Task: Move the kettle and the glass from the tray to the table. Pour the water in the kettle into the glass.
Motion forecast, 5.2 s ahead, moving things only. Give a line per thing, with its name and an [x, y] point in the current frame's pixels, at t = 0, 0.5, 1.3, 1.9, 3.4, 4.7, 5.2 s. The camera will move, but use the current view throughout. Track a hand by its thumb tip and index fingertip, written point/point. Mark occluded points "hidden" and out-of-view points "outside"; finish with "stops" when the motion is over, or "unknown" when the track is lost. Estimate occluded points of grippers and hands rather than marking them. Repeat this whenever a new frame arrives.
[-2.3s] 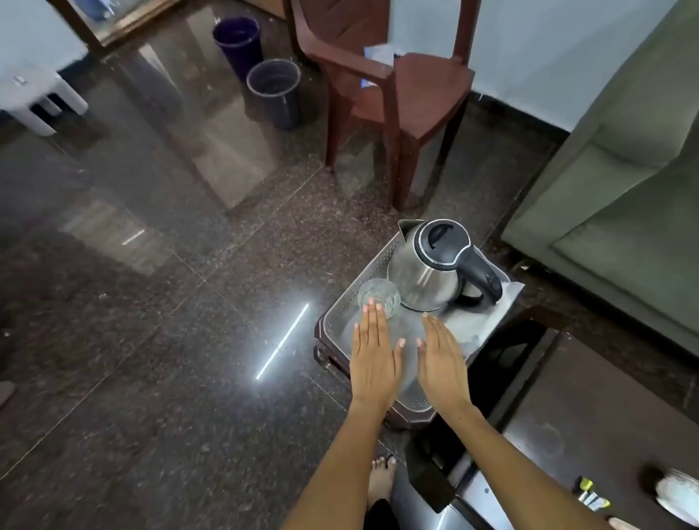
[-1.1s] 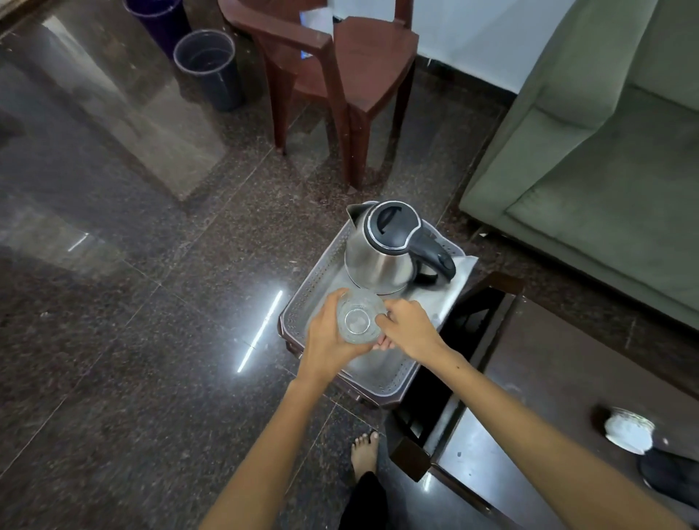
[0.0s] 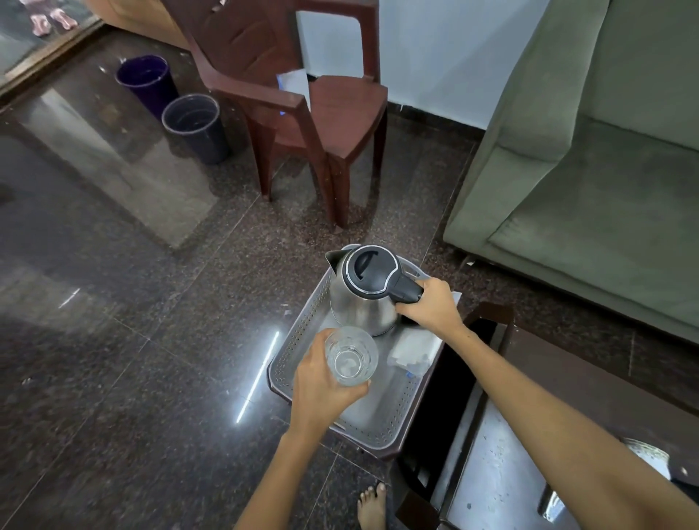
steel electric kettle with black handle: [367, 290] [374, 297] outside outside outside outside outside
clear drinking glass: [351, 356] [339, 368] outside outside outside stops
left hand: [368, 384]/[340, 335] [358, 400]/[330, 342] outside/[622, 523] outside outside outside outside
right hand: [396, 307]/[416, 309] [412, 318]/[441, 326] outside outside outside outside outside

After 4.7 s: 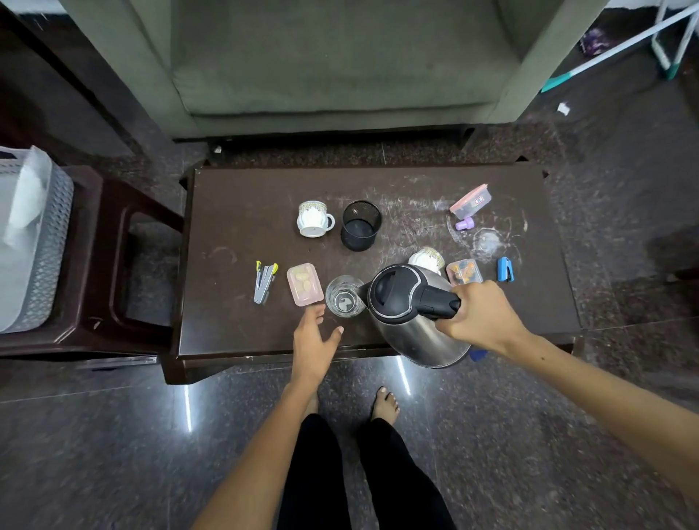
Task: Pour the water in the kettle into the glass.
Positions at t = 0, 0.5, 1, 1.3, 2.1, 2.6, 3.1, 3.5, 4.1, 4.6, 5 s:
right hand: [445, 322]/[470, 316] [440, 315]/[461, 307] [432, 310]/[451, 298] [429, 307]/[445, 299] [424, 299]/[433, 295] [420, 296]/[427, 290] [414, 295]/[421, 289] [410, 292]/[418, 283] [407, 290]/[414, 279] [409, 288]/[415, 279] [437, 302]/[451, 295]

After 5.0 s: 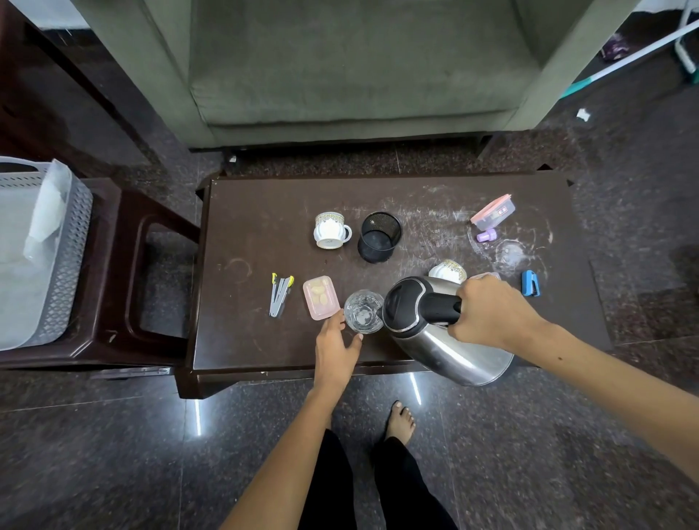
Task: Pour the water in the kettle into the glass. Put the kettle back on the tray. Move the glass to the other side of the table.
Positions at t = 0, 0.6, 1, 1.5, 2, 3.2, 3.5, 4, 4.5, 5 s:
steel electric kettle with black handle: [442, 331] [455, 318] [315, 279] outside outside outside outside outside stops
left hand: [359, 338]/[348, 315] [440, 374]/[407, 287] [291, 336]/[251, 236] outside outside outside outside [212, 287]/[199, 260] [355, 314]/[352, 303] [355, 298]/[359, 289]
right hand: [464, 322]/[480, 315] [533, 332]/[575, 324] [386, 283]/[420, 271] outside outside outside outside [270, 233]/[267, 226] [363, 330]/[379, 291] [359, 328]/[367, 286]

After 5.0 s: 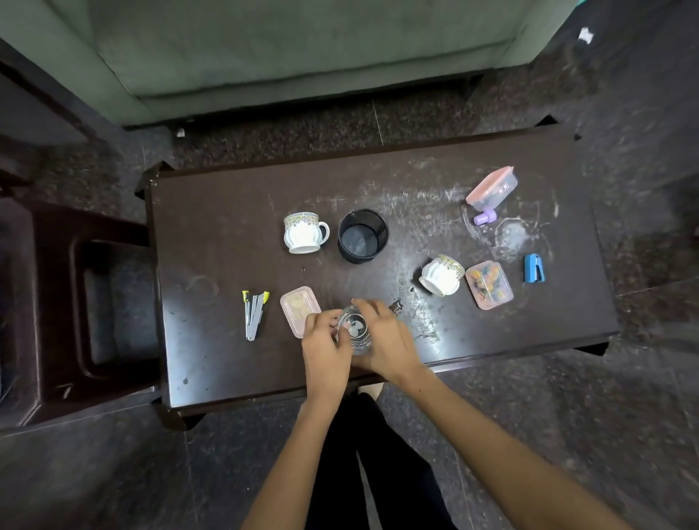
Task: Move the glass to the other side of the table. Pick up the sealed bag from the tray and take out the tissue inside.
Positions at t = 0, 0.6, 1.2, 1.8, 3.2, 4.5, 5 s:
clear drinking glass: [355, 329] [435, 228] [414, 227] [411, 230] [390, 240] stops
left hand: [341, 324]/[344, 311] [390, 270]/[394, 260] [394, 268]/[395, 261] [389, 274]/[392, 265] outside outside outside
right hand: [349, 354]/[354, 301] [425, 258]/[445, 202] [409, 255]/[420, 202] [407, 260]/[417, 207] outside/[4, 348] outside [15, 331]/[8, 333]

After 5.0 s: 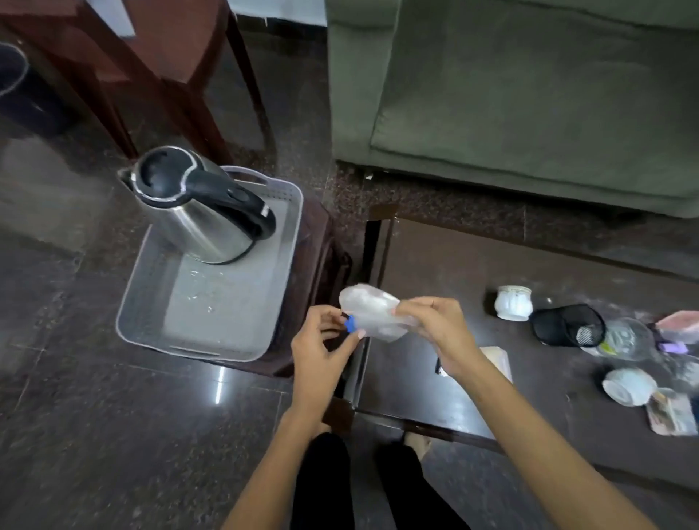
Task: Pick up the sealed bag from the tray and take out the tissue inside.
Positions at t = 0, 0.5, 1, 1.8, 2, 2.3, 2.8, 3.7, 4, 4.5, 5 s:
clear zip bag with blue seal: [375, 311] [392, 351] [421, 336] [400, 377] [394, 376] [372, 386] [356, 367] [361, 371] [356, 379] [353, 363] [350, 352]
left hand: [363, 331]/[346, 314] [387, 338]/[385, 337] [401, 364]/[408, 336] [357, 366]/[356, 322] [351, 367]/[340, 306] [358, 359]/[363, 341] [323, 348]/[326, 343] [351, 364]/[350, 351] [353, 367]/[350, 354] [318, 343]/[338, 337] [314, 367]/[337, 331]
right hand: [393, 311]/[395, 312] [428, 312]/[422, 316] [413, 332]/[413, 343] [356, 368]/[351, 357] [355, 374]/[357, 364] [362, 358]/[360, 350] [405, 344]/[402, 345] [368, 351]/[366, 360] [370, 355]/[367, 361] [381, 377]/[377, 381] [362, 351]/[353, 353]

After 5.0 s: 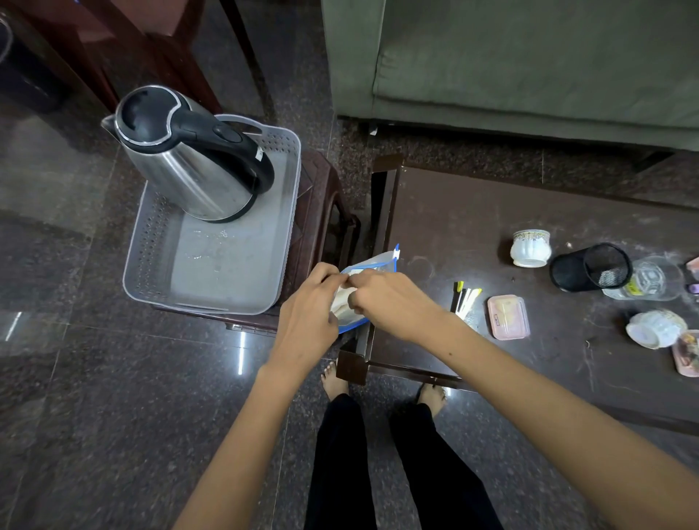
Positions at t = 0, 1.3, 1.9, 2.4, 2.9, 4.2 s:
clear zip bag with blue seal: [358, 293] [371, 296] [384, 285] [361, 243] [371, 283] [357, 288]
white tissue: hidden [367, 281] [416, 212] [382, 237] [396, 261] [398, 249]
left hand: [323, 315]/[345, 278] [338, 300]/[356, 267] [345, 297]/[361, 269] [365, 299]/[371, 275] [344, 270]/[341, 254] [305, 267]/[308, 266]
right hand: [372, 297]/[363, 300] [399, 275]/[376, 281] [449, 239]/[445, 225] [349, 251]/[380, 277] [389, 277]/[391, 278] [412, 274]/[414, 265]

